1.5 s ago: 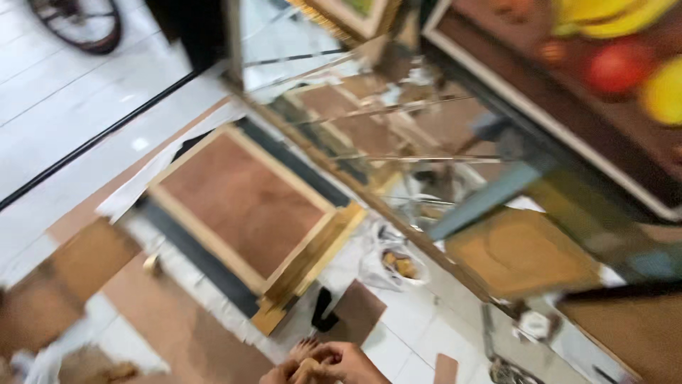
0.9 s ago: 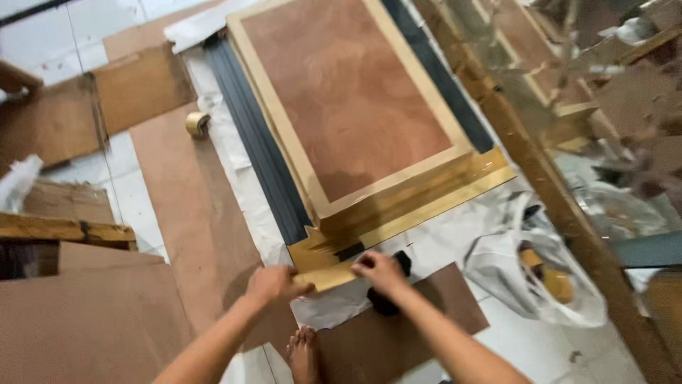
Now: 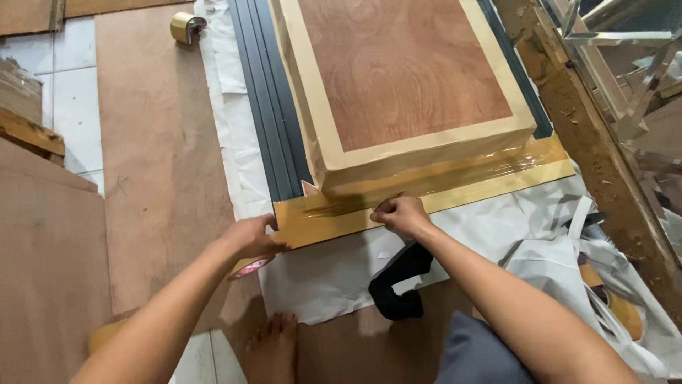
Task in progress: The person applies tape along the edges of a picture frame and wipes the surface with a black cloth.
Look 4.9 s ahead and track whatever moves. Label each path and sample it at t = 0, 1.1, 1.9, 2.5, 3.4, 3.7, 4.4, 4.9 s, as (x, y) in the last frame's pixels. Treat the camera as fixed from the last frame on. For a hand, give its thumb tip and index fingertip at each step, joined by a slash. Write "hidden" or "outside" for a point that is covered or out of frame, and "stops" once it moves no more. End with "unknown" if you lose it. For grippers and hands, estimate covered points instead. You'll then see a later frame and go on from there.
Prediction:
light tan tape roll: (249, 265) (250, 265) (249, 265) (250, 263) (255, 257) (257, 250) (250, 257) (253, 249)
black cloth: (396, 283) (396, 283) (396, 283) (397, 287) (364, 258) (356, 236) (355, 239) (297, 252)
left hand: (289, 249)/(274, 232) (289, 252)/(272, 236) (288, 250)/(270, 236) (290, 250)/(278, 233) (292, 253)/(276, 231) (291, 249)/(274, 227) (271, 244)/(257, 238) (274, 238)/(270, 227)
right hand: (371, 218)/(376, 214) (369, 220)/(376, 218) (371, 214)/(385, 208) (381, 302)/(367, 285) (327, 250)/(325, 226) (360, 247)/(352, 216) (361, 257)/(364, 213) (303, 267)/(275, 235)

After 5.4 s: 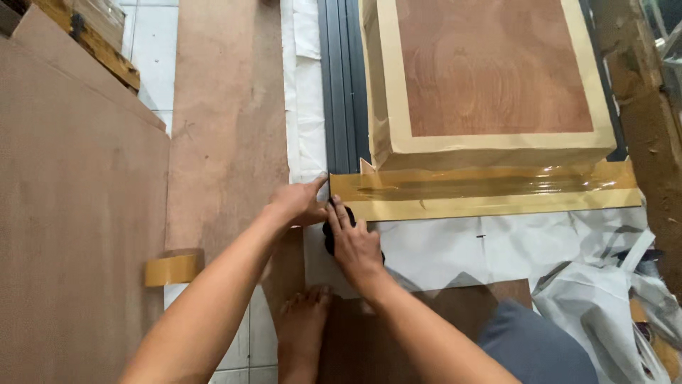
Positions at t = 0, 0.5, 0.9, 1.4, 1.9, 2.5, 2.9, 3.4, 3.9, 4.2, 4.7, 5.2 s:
light tan tape roll: (306, 215) (307, 215) (307, 215) (287, 215) (299, 211) (304, 210) (306, 211) (306, 212) (293, 204) (262, 222) (206, 257) (239, 226)
brown packing tape roll: (174, 268) (174, 268) (174, 268) (174, 268) (174, 268) (174, 268) (174, 268) (174, 268) (174, 268) (174, 268) (160, 268) (227, 281)
black cloth: (341, 231) (340, 235) (339, 235) (373, 311) (363, 295) (363, 295) (363, 295) (363, 295) (363, 295) (365, 304) (317, 283) (313, 291)
left hand: (327, 214)/(323, 179) (331, 216)/(324, 184) (333, 214)/(323, 188) (349, 207)/(339, 169) (324, 228)/(307, 193) (318, 231)/(313, 202) (318, 229)/(310, 202) (319, 228)/(310, 202) (309, 210)/(283, 201) (260, 239)/(264, 232) (214, 277)/(206, 275) (252, 237)/(244, 256)
right hand: (346, 236)/(330, 204) (353, 248)/(331, 213) (345, 248)/(329, 214) (364, 290)/(377, 297) (359, 266)/(359, 260) (337, 208)/(340, 195) (332, 202)/(332, 197) (334, 203)/(333, 201) (333, 245)/(330, 238) (338, 274)/(342, 275) (311, 227)/(309, 228) (308, 236)/(306, 244)

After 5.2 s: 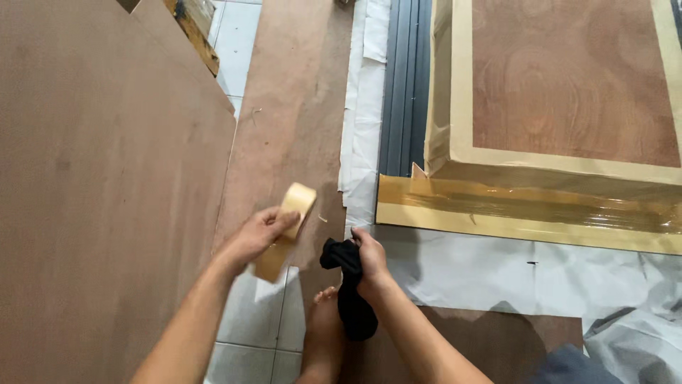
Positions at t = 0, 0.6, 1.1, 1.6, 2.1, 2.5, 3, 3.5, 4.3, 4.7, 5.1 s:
light tan tape roll: (296, 207) (423, 124) hidden hidden hidden hidden hidden outside outside outside outside
brown packing tape roll: (273, 259) (411, 209) (428, 229) hidden hidden hidden hidden outside outside outside outside
black cloth: (351, 286) (425, 230) outside hidden hidden hidden hidden outside outside outside outside
white wrapping sheet: (490, 272) (490, 272) (490, 272) (490, 272) (490, 272) (490, 272) (490, 272) (490, 272) (490, 272) (490, 272) outside
left hand: (307, 219)/(295, 236) (435, 132)/(419, 166) unknown
right hand: (352, 231)/(349, 238) (461, 175)/(447, 185) outside unknown

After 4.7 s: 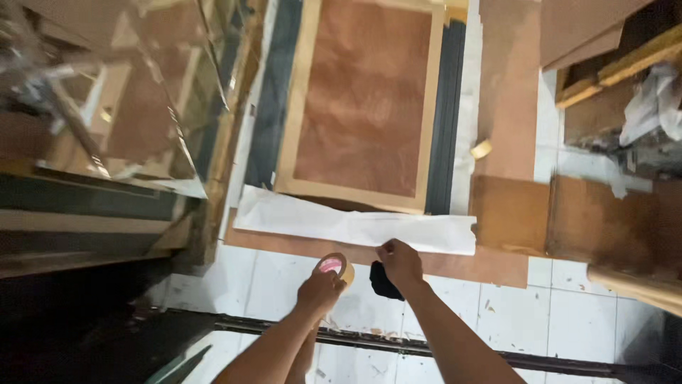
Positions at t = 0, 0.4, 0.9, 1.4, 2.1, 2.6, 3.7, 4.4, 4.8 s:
light tan tape roll: (335, 271) (366, 279) (368, 301) stops
brown packing tape roll: (334, 303) (333, 281) (342, 290) (341, 297) (340, 307) (340, 307) (340, 307) (342, 282) (335, 283)
black cloth: (385, 281) (362, 239) (363, 241) (362, 234) (386, 286) (377, 291) (384, 300) (385, 308) (386, 308)
white wrapping sheet: (354, 224) (355, 239) (344, 244) (335, 239) (332, 273) (338, 278) (341, 266) stops
left hand: (343, 280)/(336, 289) (363, 293)/(360, 288) (361, 300)/(369, 294) (349, 233)/(334, 238) (300, 263)/(285, 244) (332, 279)/(336, 263) (346, 287)/(341, 279) (340, 299)/(337, 291) (335, 288)/(340, 280)
right hand: (378, 248)/(383, 253) (356, 218)/(359, 221) (340, 222)/(344, 224) (354, 216)/(356, 214) (392, 263)/(395, 264) (373, 269)/(372, 270) (362, 270)/(359, 273) (372, 290)/(370, 279) (378, 309)/(381, 284)

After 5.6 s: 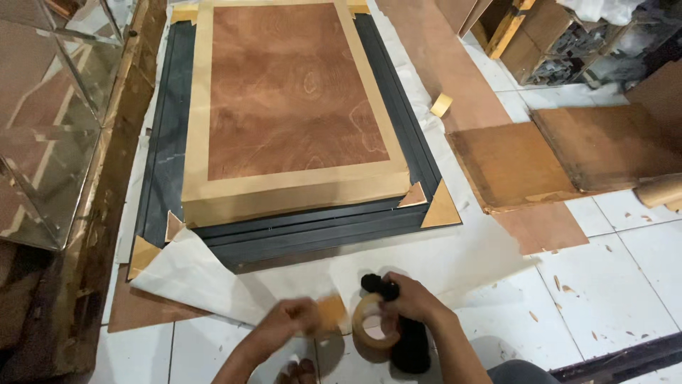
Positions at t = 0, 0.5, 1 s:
brown packing tape roll: (325, 314) (349, 212) (357, 196)
black cloth: (403, 325) (406, 307) (406, 307)
left hand: (321, 317)/(316, 323) (354, 242)/(356, 236) (367, 214)/(349, 219)
right hand: (385, 308)/(386, 293) (387, 202)/(378, 191) (360, 218)/(363, 169)

